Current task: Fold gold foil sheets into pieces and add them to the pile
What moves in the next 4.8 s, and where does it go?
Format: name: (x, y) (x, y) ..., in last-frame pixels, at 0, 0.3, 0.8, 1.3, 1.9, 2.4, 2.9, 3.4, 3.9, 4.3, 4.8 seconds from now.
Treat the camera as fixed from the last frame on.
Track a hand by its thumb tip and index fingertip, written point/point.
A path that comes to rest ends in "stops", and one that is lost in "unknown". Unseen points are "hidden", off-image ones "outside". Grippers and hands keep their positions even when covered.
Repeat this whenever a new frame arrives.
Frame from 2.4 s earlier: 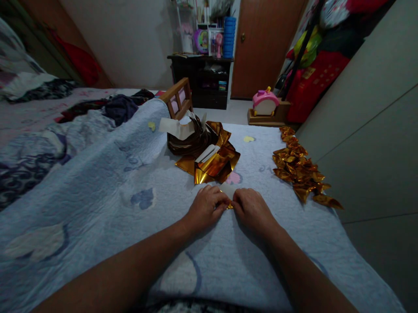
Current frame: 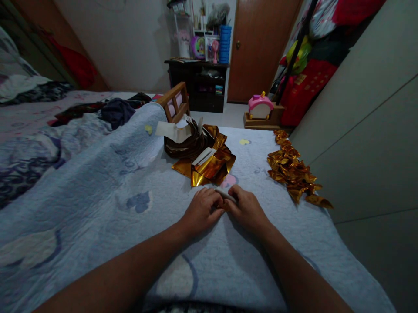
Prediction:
gold foil sheet with white backing: (225, 197) (225, 192) (226, 187) (225, 191) (226, 189) (225, 189) (226, 189) (224, 189) (224, 190) (221, 188) (217, 191)
left hand: (223, 209)/(220, 210) (221, 203)/(219, 198) (221, 199)/(219, 193) (221, 202)/(220, 204) (221, 199)/(221, 202) (220, 200)/(219, 204) (223, 201)/(215, 186) (225, 201)/(223, 196) (225, 201)/(225, 199) (222, 198)/(222, 195) (221, 202)/(222, 197)
right hand: (228, 201)/(228, 200) (228, 197)/(230, 191) (227, 195)/(233, 189) (220, 207)/(222, 190) (224, 202)/(223, 191) (224, 202)/(223, 192) (223, 202)/(223, 191) (223, 202)/(223, 192) (222, 204)/(220, 193) (224, 203)/(223, 194) (223, 201)/(230, 179)

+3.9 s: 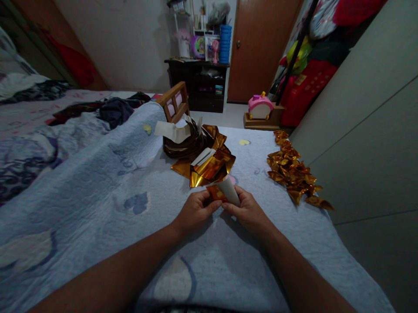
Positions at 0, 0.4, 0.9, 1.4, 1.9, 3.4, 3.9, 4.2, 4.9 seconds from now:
gold foil sheet with white backing: (223, 191) (221, 189) (216, 192) (223, 194) (224, 196) (225, 206) (224, 205) (225, 206) (224, 210)
left hand: (224, 202)/(224, 200) (221, 199)/(221, 196) (220, 203)/(221, 198) (221, 198)/(221, 193) (218, 196)/(217, 184) (217, 203)/(222, 203) (216, 200)/(223, 197) (216, 201)/(223, 197) (218, 203)/(224, 200)
right hand: (221, 205)/(219, 194) (223, 204)/(222, 195) (223, 202)/(230, 180) (225, 197)/(229, 185) (232, 191)/(234, 185) (231, 194)/(228, 188) (229, 197)/(225, 187) (230, 197)/(225, 189) (229, 196)/(226, 195)

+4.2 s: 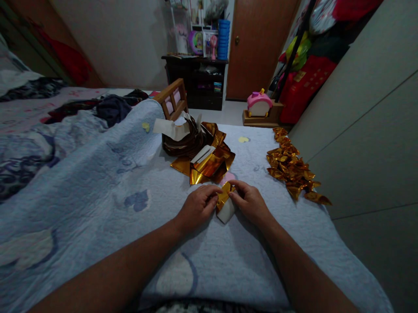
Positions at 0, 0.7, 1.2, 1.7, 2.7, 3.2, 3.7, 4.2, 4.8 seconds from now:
left hand: (217, 197)/(223, 194) (218, 200)/(224, 197) (220, 201)/(225, 196) (224, 202)/(227, 197) stops
right hand: (230, 193)/(225, 186) (229, 193)/(226, 192) (230, 193)/(228, 193) (231, 192)/(228, 191) (231, 192)/(226, 193) (233, 194)/(227, 196) stops

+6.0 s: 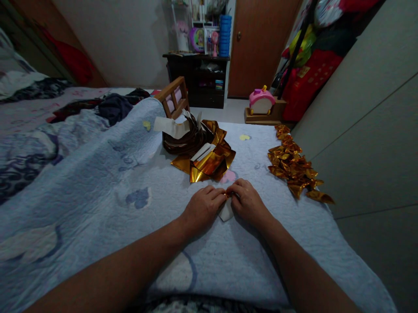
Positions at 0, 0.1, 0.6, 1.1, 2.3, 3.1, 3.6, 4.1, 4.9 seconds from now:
right hand: (234, 195)/(225, 196) (234, 195)/(225, 196) (234, 190)/(228, 194) (236, 192)/(229, 196) (238, 193)/(233, 195) (231, 188)/(232, 185) (232, 188)/(232, 181) (239, 185)/(238, 184) (230, 191)/(231, 194)

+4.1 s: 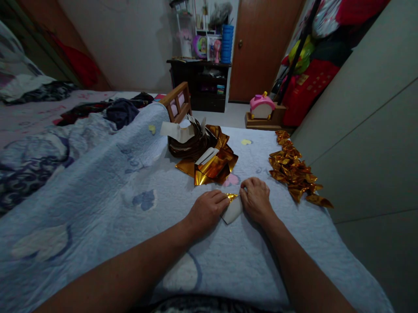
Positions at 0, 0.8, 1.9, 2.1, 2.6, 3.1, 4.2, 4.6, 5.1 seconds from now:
gold foil sheet with white backing: (233, 206) (228, 209) (224, 206) (225, 210) (223, 207) (223, 205) stops
left hand: (228, 208)/(231, 203) (223, 198)/(226, 196) (226, 197)/(225, 204) (228, 203)/(227, 208) (230, 204)/(223, 207) (228, 198)/(227, 190) (226, 200)/(231, 196) (225, 200)/(230, 195) (224, 199)/(229, 193)
right hand: (242, 189)/(240, 187) (233, 194)/(234, 197) (228, 197)/(228, 202) (228, 197)/(229, 206) (227, 196)/(228, 203) (229, 197)/(230, 197) (240, 200)/(236, 196) (242, 210)/(230, 208) (229, 209)/(226, 204)

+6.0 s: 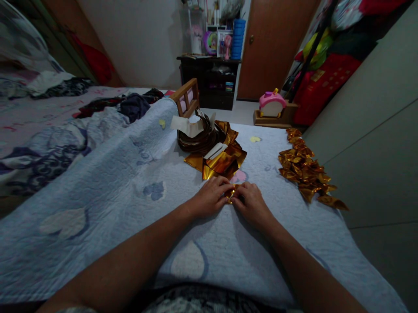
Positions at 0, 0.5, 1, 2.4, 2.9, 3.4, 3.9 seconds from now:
gold foil sheet with white backing: (232, 196) (232, 196) (232, 196) (236, 196) (237, 193) (239, 187) (238, 191)
right hand: (232, 199)/(233, 200) (233, 197)/(233, 198) (233, 197)/(234, 195) (243, 191)/(246, 191) (242, 190)/(243, 181) (238, 193)/(244, 178) (240, 195)/(242, 179)

